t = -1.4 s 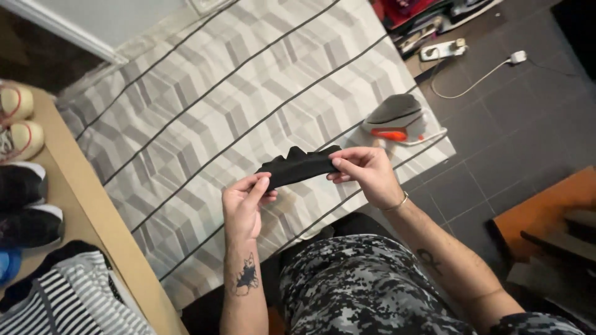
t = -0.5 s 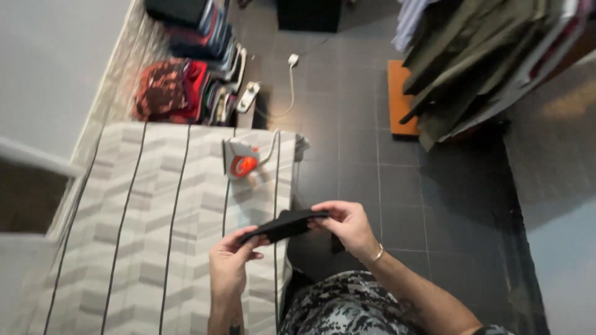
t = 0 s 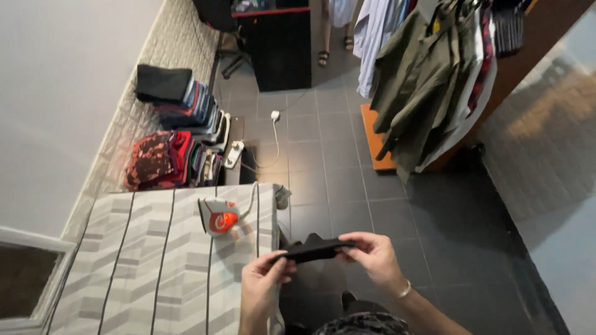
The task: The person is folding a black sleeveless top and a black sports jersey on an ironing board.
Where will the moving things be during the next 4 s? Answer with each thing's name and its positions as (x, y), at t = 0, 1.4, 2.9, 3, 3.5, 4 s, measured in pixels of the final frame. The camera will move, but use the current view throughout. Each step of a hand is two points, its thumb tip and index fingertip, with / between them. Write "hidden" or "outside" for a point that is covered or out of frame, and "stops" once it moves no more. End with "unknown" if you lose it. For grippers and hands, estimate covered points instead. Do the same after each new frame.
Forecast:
black sleeveless top: (314, 248) outside outside outside outside outside
left hand: (283, 259)/(287, 252) outside outside outside outside outside
right hand: (342, 248)/(338, 239) outside outside outside outside outside

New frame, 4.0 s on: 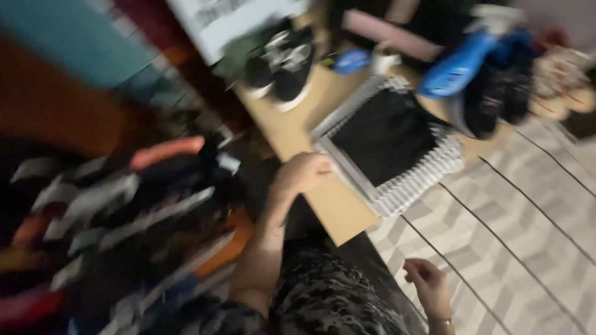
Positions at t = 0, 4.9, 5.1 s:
black Creekside 11 jersey: hidden (114, 260) (138, 262)
white plastic hanger: hidden (122, 216) (135, 235)
left hand: (330, 174)/(323, 173) (91, 239)/(95, 237) (110, 261)/(112, 261)

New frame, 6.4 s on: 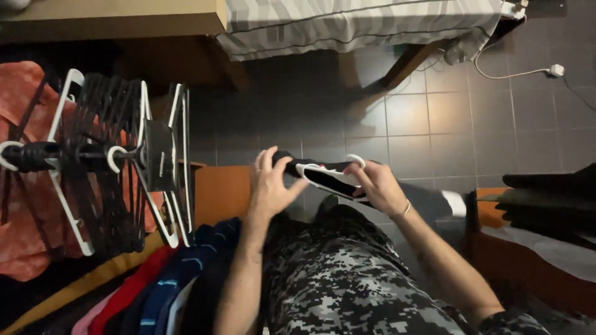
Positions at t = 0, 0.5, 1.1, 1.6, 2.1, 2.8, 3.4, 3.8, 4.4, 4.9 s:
black Creekside 11 jersey: (321, 179) (312, 173) (307, 191) (324, 173) (327, 173) (271, 224) (249, 229) (246, 225) (251, 226) (256, 217)
white plastic hanger: (331, 171) (315, 174) (320, 176) (343, 161) (352, 118) (259, 144) (118, 4) (108, 80) (135, 152) (154, 163)
left hand: (307, 180)/(290, 160) (263, 162)/(275, 150) (257, 169)/(270, 160) (271, 169)/(279, 172) (286, 164)/(288, 161) (291, 206)/(291, 221) (262, 219)/(265, 233) (261, 214)/(267, 213) (262, 216)/(269, 213) (276, 207)/(276, 217)
right hand: (352, 165)/(345, 173) (357, 178)/(346, 180) (377, 170)/(361, 181) (407, 138)/(391, 147) (417, 129)/(409, 134) (249, 126)/(250, 127) (129, 57)/(130, 62) (135, 141)/(135, 142) (140, 150)/(138, 148) (225, 128)/(219, 120)

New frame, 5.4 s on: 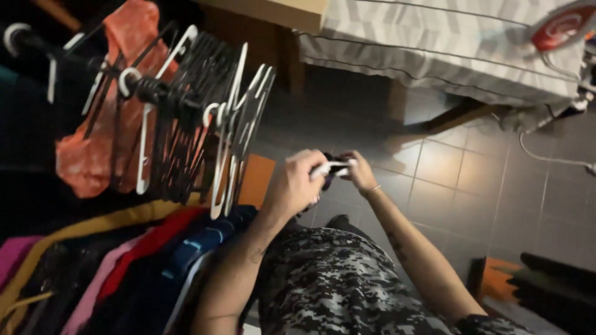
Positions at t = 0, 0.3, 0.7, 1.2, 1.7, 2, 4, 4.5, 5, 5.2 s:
black Creekside 11 jersey: (332, 170) (347, 150) (417, 132) (435, 144) (464, 139) (499, 134) outside outside stops
left hand: (321, 173)/(325, 171) (310, 133)/(308, 122) (362, 123)/(343, 115) (393, 103)/(385, 100) (421, 90)/(401, 86) (439, 77)/(434, 76) outside outside outside outside
right hand: (348, 163)/(341, 155) (404, 134)/(399, 135) (458, 127)/(485, 102) (589, 94)/(564, 78) outside outside unknown

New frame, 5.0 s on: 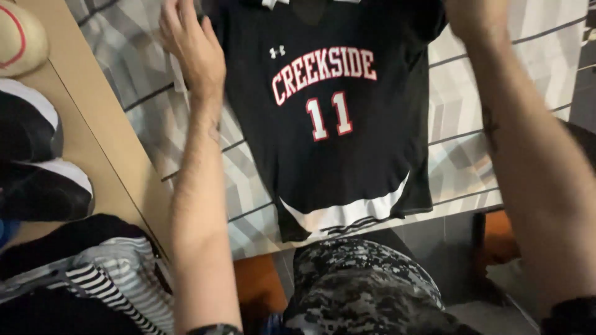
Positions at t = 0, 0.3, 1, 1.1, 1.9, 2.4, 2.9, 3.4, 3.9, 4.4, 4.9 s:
left hand: (206, 24)/(197, 5) (251, 150)/(244, 144) (289, 229)/(274, 218) (288, 228)/(274, 217) (295, 226)/(284, 220) (285, 219)/(275, 218) (268, 234)/(264, 228) (265, 239)/(268, 233) (265, 238)/(272, 229) stops
right hand: (446, 8)/outside (421, 148)/(431, 129) (412, 206)/(417, 195) (410, 208)/(416, 195) (429, 193)/(434, 185) (435, 189)/(438, 186) (450, 199)/(452, 191) (452, 206)/(450, 194) (452, 209)/(447, 197) (439, 209)/(438, 202) (440, 212)/(440, 205)

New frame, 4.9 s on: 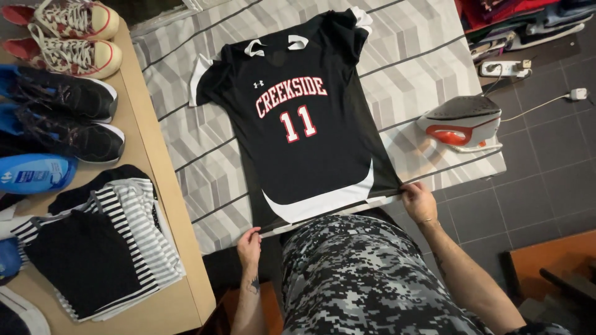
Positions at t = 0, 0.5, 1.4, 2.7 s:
left hand: (256, 234)/(260, 229) (280, 200)/(280, 192) (302, 183)/(295, 164) (272, 116)/(263, 102)
right hand: (403, 194)/(402, 189) (364, 188)/(362, 171) (331, 182)/(332, 157) (336, 118)/(340, 103)

